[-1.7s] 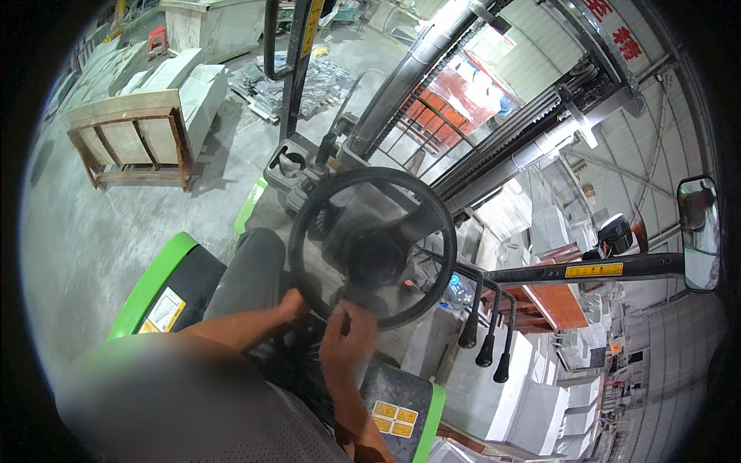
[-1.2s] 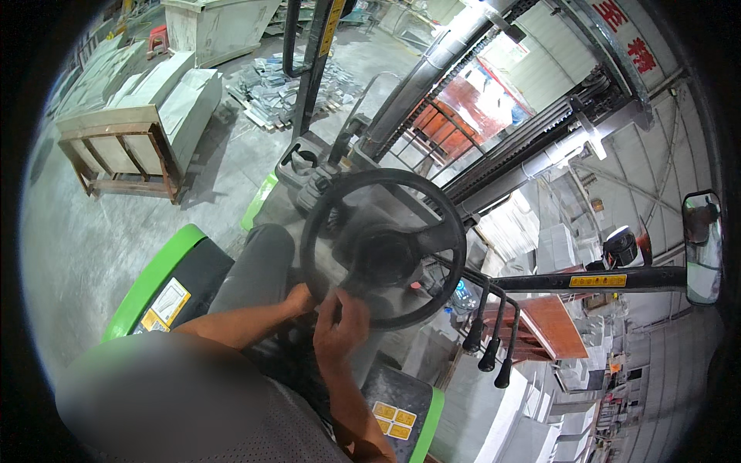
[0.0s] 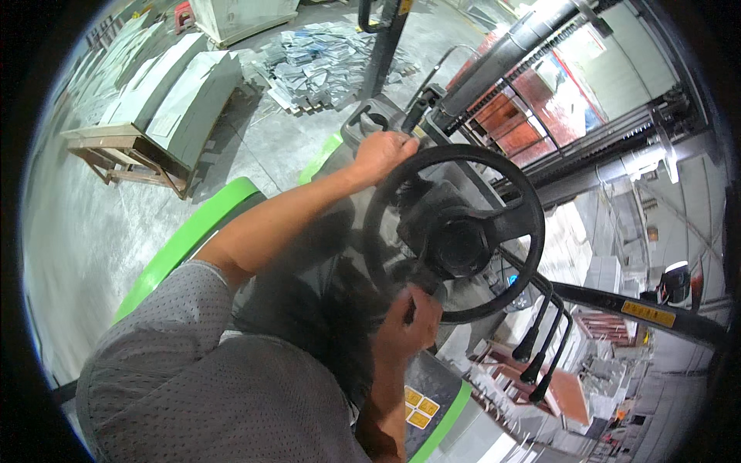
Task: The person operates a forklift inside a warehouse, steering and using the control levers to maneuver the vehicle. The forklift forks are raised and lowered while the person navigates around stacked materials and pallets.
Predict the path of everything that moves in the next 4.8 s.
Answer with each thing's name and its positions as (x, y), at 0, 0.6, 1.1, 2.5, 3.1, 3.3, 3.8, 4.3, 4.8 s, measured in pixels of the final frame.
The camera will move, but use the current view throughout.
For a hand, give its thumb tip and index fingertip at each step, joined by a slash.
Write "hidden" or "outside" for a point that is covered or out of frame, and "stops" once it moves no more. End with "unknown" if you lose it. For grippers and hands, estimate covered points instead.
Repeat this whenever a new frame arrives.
black steering wheel: (456, 238) (474, 222) (469, 200) (499, 171) stops
black control lever: (524, 347) (524, 347) (524, 347) (559, 237) (565, 236) (563, 236) (564, 227) (566, 221) (571, 211)
left hand: (417, 142)/(406, 150) (441, 125)/(432, 133) (446, 110)/(434, 120) (471, 101)/(460, 110) (474, 97)/(465, 107) (476, 96)/(467, 107) (477, 95)/(468, 106) (478, 95)/(467, 103) (483, 93)/(473, 103)
right hand: (406, 294)/(411, 286) (499, 267)/(500, 266) (503, 239)/(505, 236) (556, 230)/(560, 231) (569, 229)/(570, 229) (565, 230)/(567, 230) (565, 227)/(567, 226) (566, 224)/(567, 225) (569, 219)/(570, 220)

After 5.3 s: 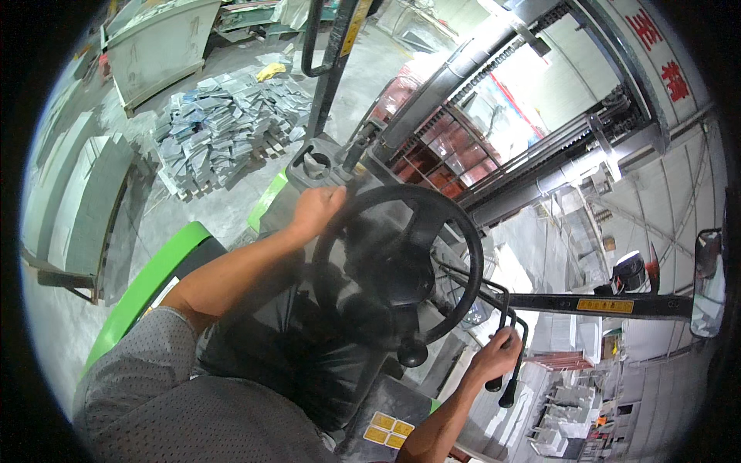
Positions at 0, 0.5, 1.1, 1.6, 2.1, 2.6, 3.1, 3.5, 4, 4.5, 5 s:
black control lever: (505, 343) (520, 324) (478, 358) stops
black control lever: (493, 382) (493, 382) (493, 382) (493, 382) (476, 383) (474, 381) (478, 385) (474, 383) stops
black control lever: (508, 394) (508, 394) (512, 362) (505, 378) (503, 395) stops
left hand: (343, 188)/(335, 201) (344, 190)/(335, 204) (333, 177)/(327, 191) (330, 176)/(323, 190) (339, 186)/(332, 201) (340, 187)/(332, 200) (347, 196)/(340, 207) (345, 192)/(337, 206) (342, 189)/(334, 203) stops
right hand: (508, 330)/(508, 331) (521, 313)/(521, 314) (511, 351)/(517, 351) (492, 346)/(490, 349) (473, 373)/(477, 374) (472, 374)/(476, 374) (474, 379)/(480, 377) (473, 375)/(476, 376) stops

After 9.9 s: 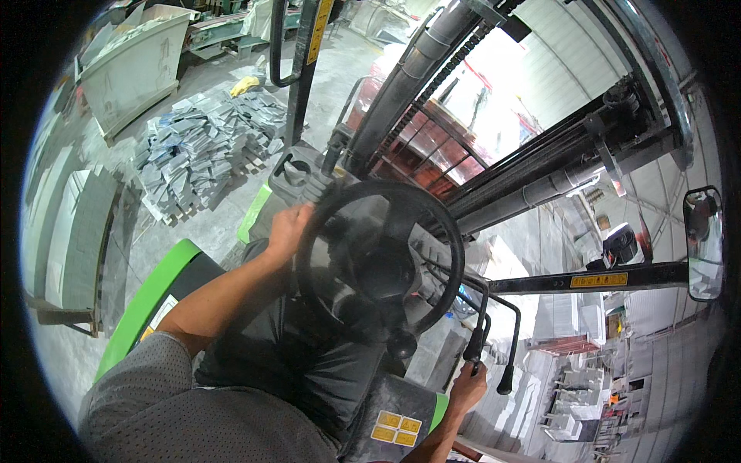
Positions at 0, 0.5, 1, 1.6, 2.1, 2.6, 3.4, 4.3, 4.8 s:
black steering wheel: (382, 266) (382, 266) (382, 266) (380, 282) (354, 314) (328, 362) (278, 443) outside outside
black control lever: (474, 372) (472, 369) (483, 377) outside stops
left hand: (308, 205)/(309, 218) (298, 200)/(300, 212) (300, 208)/(301, 224) (310, 217)/(307, 229) (294, 245)/(288, 246) (256, 259)/(244, 262) (221, 302)/(210, 306) (180, 330)/(172, 329) (173, 363)/(177, 358)
right hand: (470, 365)/(473, 365) (471, 360)/(478, 357) (480, 368)/(484, 366) (418, 352)/(427, 344) (382, 377)/(384, 376) (345, 411)/(352, 411) outside outside outside

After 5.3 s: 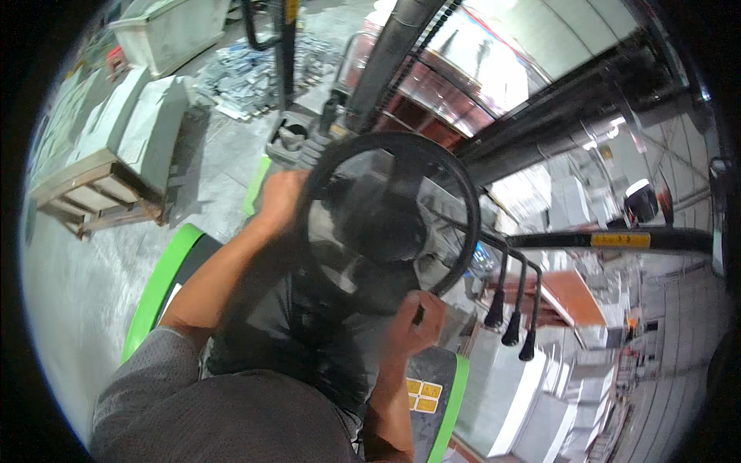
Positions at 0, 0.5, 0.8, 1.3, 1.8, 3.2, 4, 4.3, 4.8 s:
black steering wheel: (389, 223) (406, 215) (389, 220) (342, 239) (308, 349) hidden hidden (49, 191) (83, 191)
left hand: (316, 179)/(313, 178) (320, 160)/(301, 170) (311, 167)/(294, 175) (279, 182)/(265, 189) (241, 264)/(238, 263) unknown
right hand: (421, 282)/(423, 282) (420, 284)/(425, 282) (405, 292)/(411, 291) (366, 323)/(369, 322) (335, 419)/(337, 417) unknown

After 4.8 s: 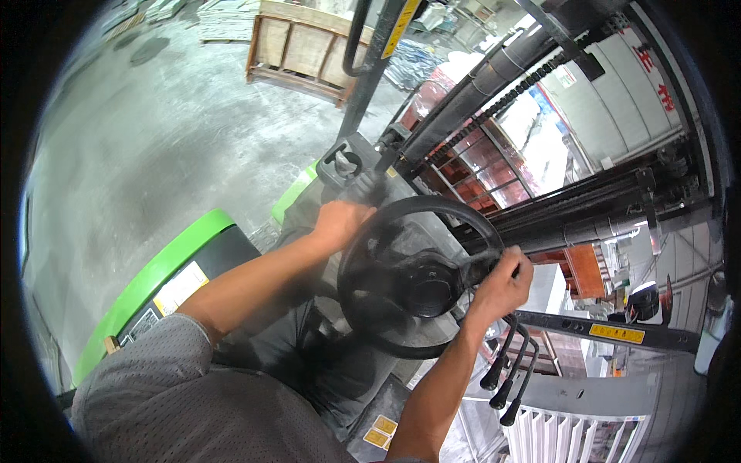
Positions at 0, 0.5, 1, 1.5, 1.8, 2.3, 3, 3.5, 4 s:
black steering wheel: (426, 282) (433, 262) (541, 303) (515, 277) (396, 257) (458, 250) (527, 267) (550, 304) (508, 260)
left hand: (374, 212)/(362, 219) (389, 203)/(378, 210) (488, 260)/(482, 259) (446, 224)/(443, 222) (346, 200)/(347, 193) (400, 195)/(395, 195) (456, 218)/(453, 213) (513, 266)/(504, 267) (437, 221)/(440, 216)
right hand: (514, 252)/(509, 254) (505, 273)/(500, 275) (577, 281)/(574, 281) (566, 229)/(564, 230) (489, 190)/(488, 194) (528, 200)/(526, 203) (583, 240)/(579, 243) (553, 332)/(553, 333) (458, 248)/(460, 252)

